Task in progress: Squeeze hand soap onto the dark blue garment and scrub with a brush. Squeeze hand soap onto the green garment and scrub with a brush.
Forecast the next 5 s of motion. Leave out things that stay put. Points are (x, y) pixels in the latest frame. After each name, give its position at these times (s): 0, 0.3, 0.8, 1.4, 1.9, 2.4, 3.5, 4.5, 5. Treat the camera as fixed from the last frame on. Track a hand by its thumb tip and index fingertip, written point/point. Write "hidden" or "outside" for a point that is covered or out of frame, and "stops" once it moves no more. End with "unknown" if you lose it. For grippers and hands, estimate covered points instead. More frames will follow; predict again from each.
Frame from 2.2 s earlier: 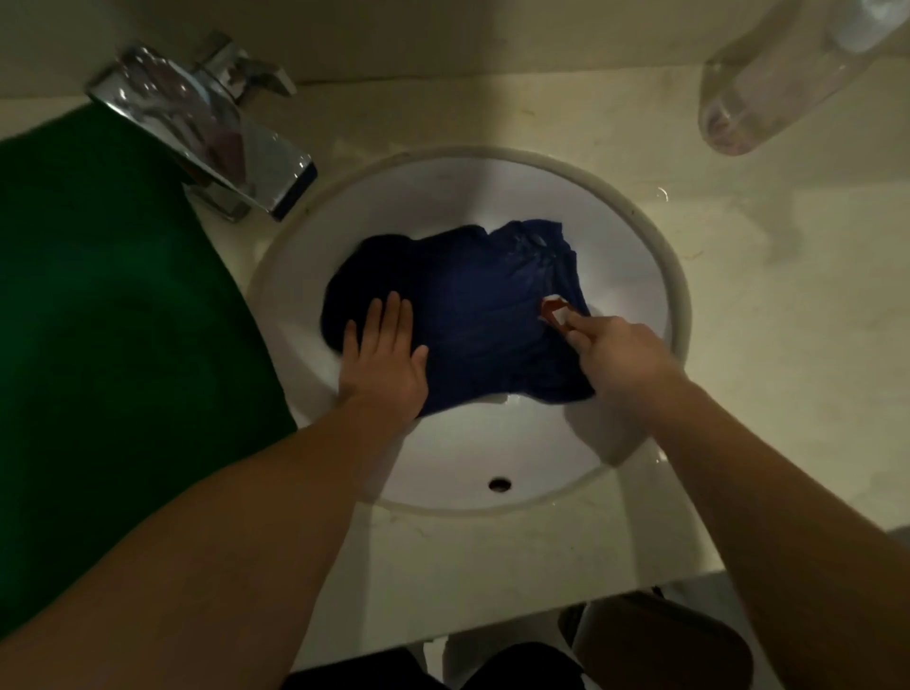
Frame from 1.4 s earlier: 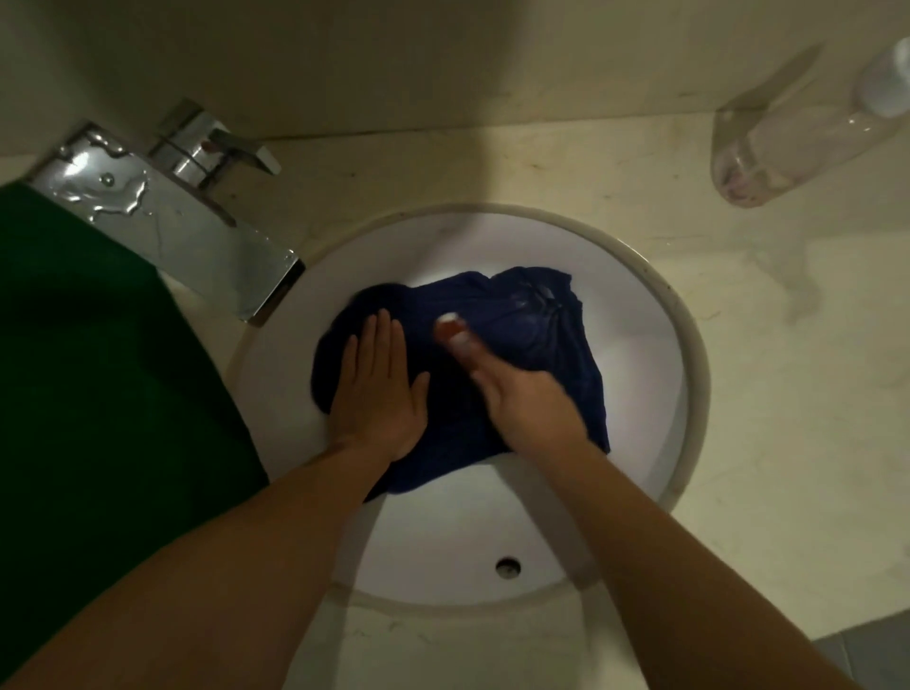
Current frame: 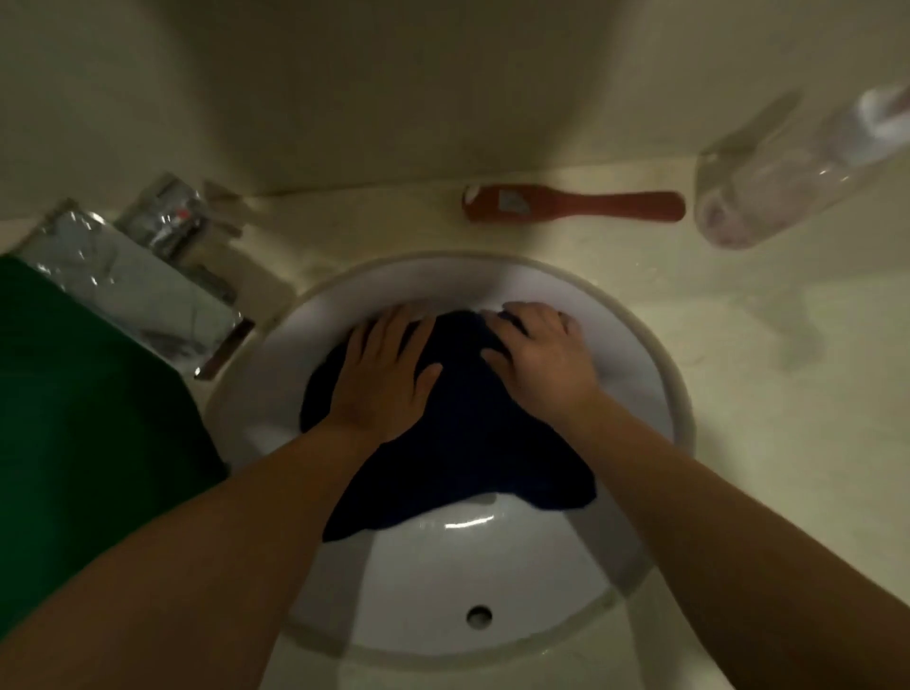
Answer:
dark blue garment: (455, 424) (446, 435) (604, 521) outside (890, 449) outside stops
green garment: (78, 427) (78, 427) (78, 427) (78, 427) (78, 427) (78, 427) (158, 476) (346, 505) (716, 330)
left hand: (432, 364)/(416, 319) (426, 354)/(402, 307) (600, 339)/(594, 207) outside (785, 372)/(765, 323) (256, 452)/(259, 404) outside (323, 386)/(298, 290) (899, 166)/(837, 98)
right hand: (489, 347)/(500, 317) (502, 348)/(517, 335) (782, 397)/(748, 409) outside (815, 378)/(791, 372) (307, 412)/(320, 384) outside (411, 414)/(409, 422) outside

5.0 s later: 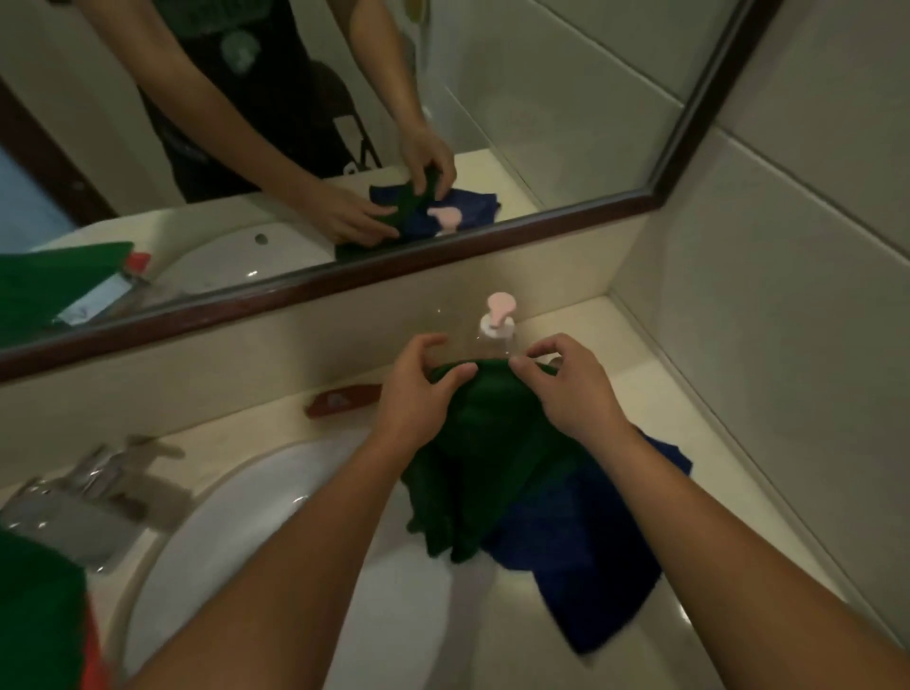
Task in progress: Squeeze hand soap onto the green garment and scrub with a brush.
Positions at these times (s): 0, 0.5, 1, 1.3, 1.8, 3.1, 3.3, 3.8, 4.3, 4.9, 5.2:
red scrub brush: (358, 397) (358, 397) (358, 397) (358, 397) (358, 397) (358, 397) (358, 397) (358, 397) (358, 397) (373, 428) (342, 496)
green garment: (483, 448) (480, 427) (481, 429) (482, 426) (478, 431) (396, 514) (306, 608) (339, 600) (342, 559) (334, 562) (332, 573)
left hand: (474, 360)/(448, 332) (469, 306)/(437, 280) (472, 306)/(442, 282) (469, 305)/(442, 283) (470, 308)/(447, 287) (344, 464)/(318, 418) (249, 556)/(229, 494) (286, 519)/(262, 496) (323, 446)/(309, 433) (296, 498)/(287, 485) (308, 537)/(307, 508)
right hand: (513, 351)/(528, 351) (495, 292)/(527, 294) (483, 298)/(528, 308) (488, 292)/(528, 291) (486, 299)/(524, 306) (403, 478)/(423, 458) (321, 562)/(348, 558) (330, 506)/(353, 491) (368, 410)/(376, 399) (365, 430)/(385, 427) (345, 502)/(358, 511)

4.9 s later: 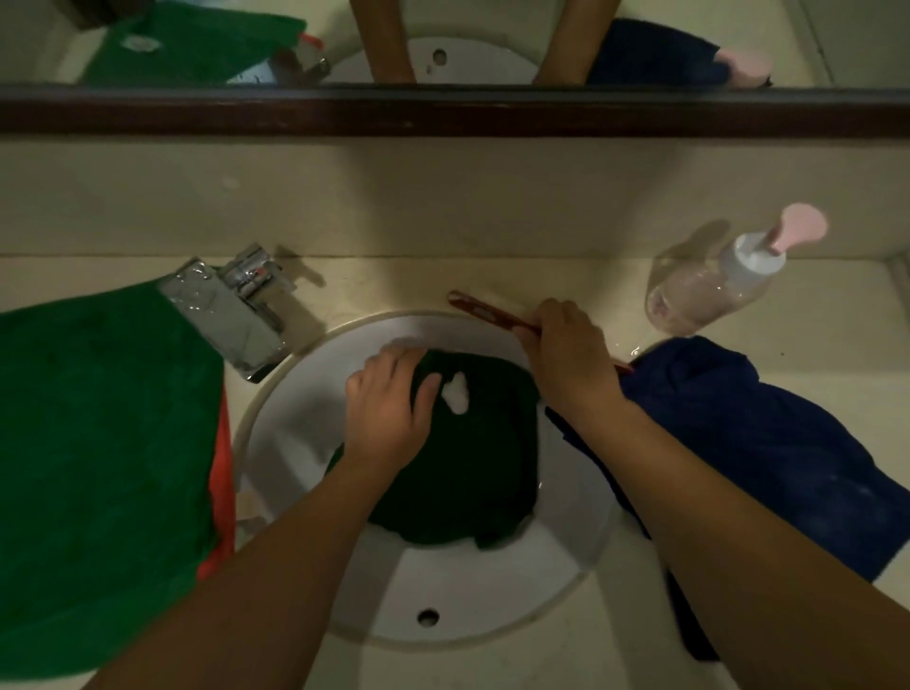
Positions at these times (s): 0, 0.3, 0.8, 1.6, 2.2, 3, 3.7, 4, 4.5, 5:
red scrub brush: (529, 329) (471, 395) (431, 432) (410, 424) (488, 422) (468, 411) (486, 416) (459, 418) (493, 426) (437, 439)
green garment: (452, 452) (437, 455) (425, 454) (426, 449) (423, 462) (421, 457) stops
left hand: (430, 373)/(418, 355) (424, 413)/(424, 382) (400, 430)/(386, 392) (388, 420)/(380, 380) (384, 446)/(370, 403) (385, 432)/(374, 396) (384, 429)/(374, 397) (384, 428)/(374, 395) (384, 426)/(375, 393) (392, 426)/(378, 389)
right hand: (520, 328)/(539, 332) (481, 399)/(489, 412) (433, 430)/(450, 417) (419, 437)/(415, 396) (495, 417)/(506, 398) (473, 414)/(481, 399) (489, 414)/(493, 399) (461, 424)/(459, 412) (490, 429)/(497, 409) (444, 452)/(453, 436)

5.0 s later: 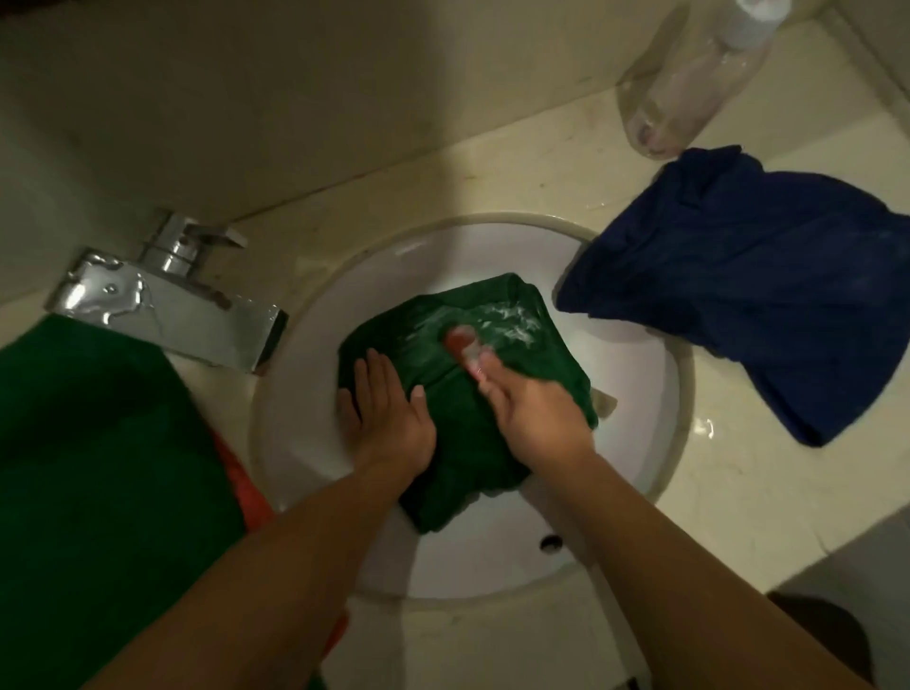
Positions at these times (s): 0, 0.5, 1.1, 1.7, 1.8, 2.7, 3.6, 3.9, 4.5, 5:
red scrub brush: (481, 366) (502, 371) (469, 385) (531, 346) (466, 393) (527, 333) (501, 365) (550, 355) (539, 364) (509, 372)
left hand: (411, 384)/(375, 354) (436, 419)/(406, 372) (440, 418)/(405, 365) (434, 417)/(404, 363) (435, 416)/(405, 363) (434, 417)/(408, 361) (440, 421)/(411, 363) (456, 437)/(415, 357) (456, 435)/(414, 359) (452, 429)/(413, 359)
right hand: (487, 381)/(484, 363) (513, 370)/(512, 358) (490, 386)/(487, 370) (512, 365)/(508, 338) (470, 399)/(464, 375) (520, 340)/(518, 321) (499, 384)/(491, 357) (528, 365)/(515, 348) (541, 369)/(528, 346) (503, 387)/(499, 374)

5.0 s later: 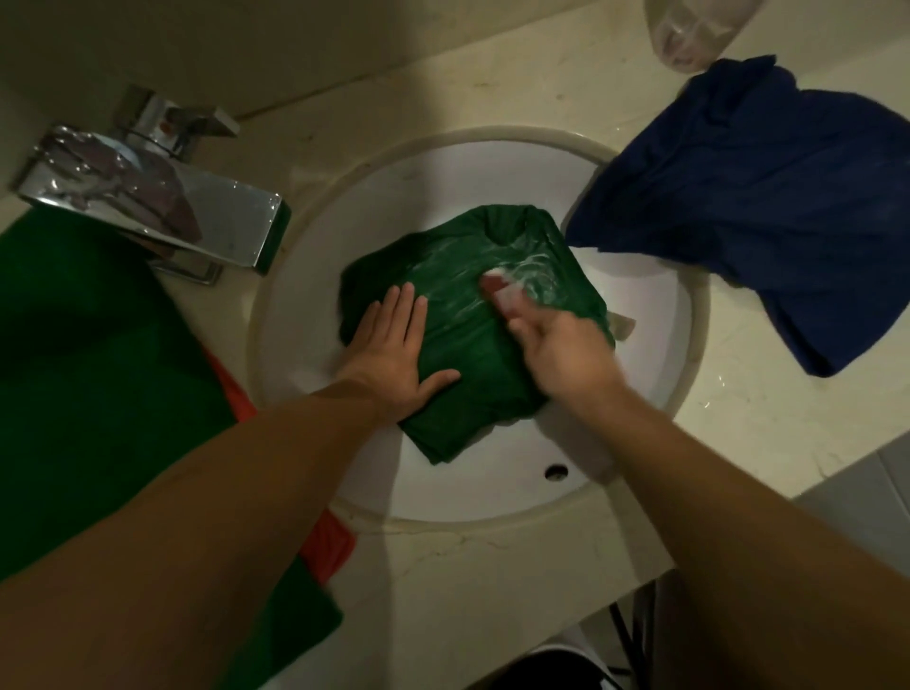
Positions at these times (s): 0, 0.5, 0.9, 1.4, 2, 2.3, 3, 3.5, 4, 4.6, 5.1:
red scrub brush: (516, 306) (472, 334) (519, 308) (525, 254) (496, 342) (543, 271) (547, 266) (504, 297) (504, 310) (540, 274) (495, 329)
green garment: (466, 324) (472, 322) (466, 325) (464, 317) (473, 307) (466, 315) (466, 311) stops
left hand: (456, 364)/(415, 294) (462, 367)/(419, 294) (455, 368)/(420, 295) (464, 352)/(417, 283) (479, 363)/(414, 322) (475, 363)/(414, 321) (470, 359)/(416, 318) (468, 357)/(413, 317) (470, 356)/(415, 316) (467, 357)/(413, 320) (459, 356)/(413, 320)
right hand: (510, 321)/(504, 310) (503, 325)/(500, 320) (535, 300)/(524, 275) (528, 258)/(522, 230) (506, 350)/(485, 331) (533, 298)/(513, 284) (551, 268)/(541, 255) (506, 320)/(485, 299) (511, 319)/(487, 293) (539, 290)/(527, 271) (516, 329)/(489, 315)

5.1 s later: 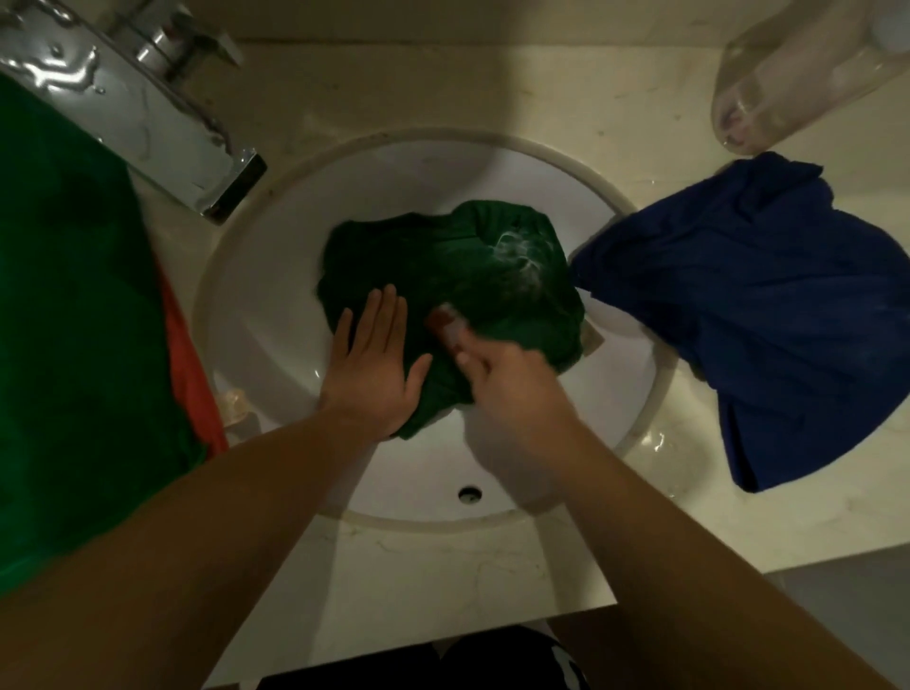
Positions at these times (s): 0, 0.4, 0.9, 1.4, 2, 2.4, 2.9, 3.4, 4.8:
red scrub brush: (461, 340) (477, 359) (562, 326) (536, 313) (479, 291) (483, 295) (540, 272) (510, 275) (548, 287)
right hand: (480, 347)/(460, 324) (506, 373)/(486, 335) (570, 350)/(558, 324) (516, 329)/(503, 303) (500, 296)/(494, 279) (505, 292)/(501, 273) (547, 272)/(546, 248) (482, 295)/(480, 273) (552, 297)/(543, 269)

